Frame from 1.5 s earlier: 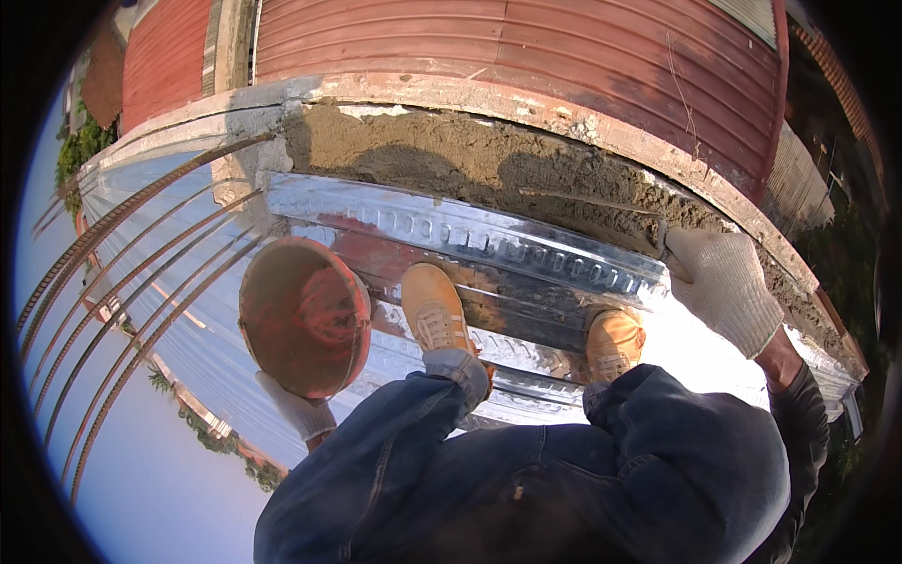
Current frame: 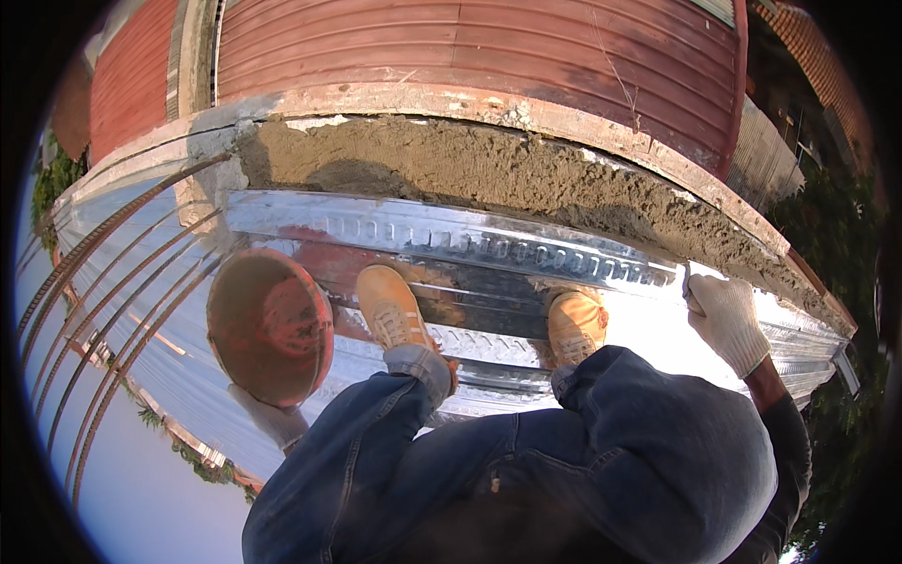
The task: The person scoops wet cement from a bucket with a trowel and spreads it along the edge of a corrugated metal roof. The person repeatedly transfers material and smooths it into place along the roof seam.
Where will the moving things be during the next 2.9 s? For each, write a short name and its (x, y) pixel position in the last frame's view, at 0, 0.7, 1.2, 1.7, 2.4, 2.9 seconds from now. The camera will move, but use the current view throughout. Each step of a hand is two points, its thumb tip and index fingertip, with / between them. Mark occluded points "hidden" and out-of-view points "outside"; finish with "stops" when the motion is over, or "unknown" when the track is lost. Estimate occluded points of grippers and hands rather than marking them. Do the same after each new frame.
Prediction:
red plastic bucket: hidden (282, 323) (298, 326) (298, 326) (308, 332) (308, 313)
metal trowel with wooden handle: (651, 251) (364, 157) (353, 183) (333, 146) (331, 188) (366, 175)
right hand: (696, 305)/(704, 301) (447, 206)/(441, 181) (427, 243)/(425, 211) (385, 193)/(391, 178) (396, 245)/(399, 218) (450, 252)/(456, 226)

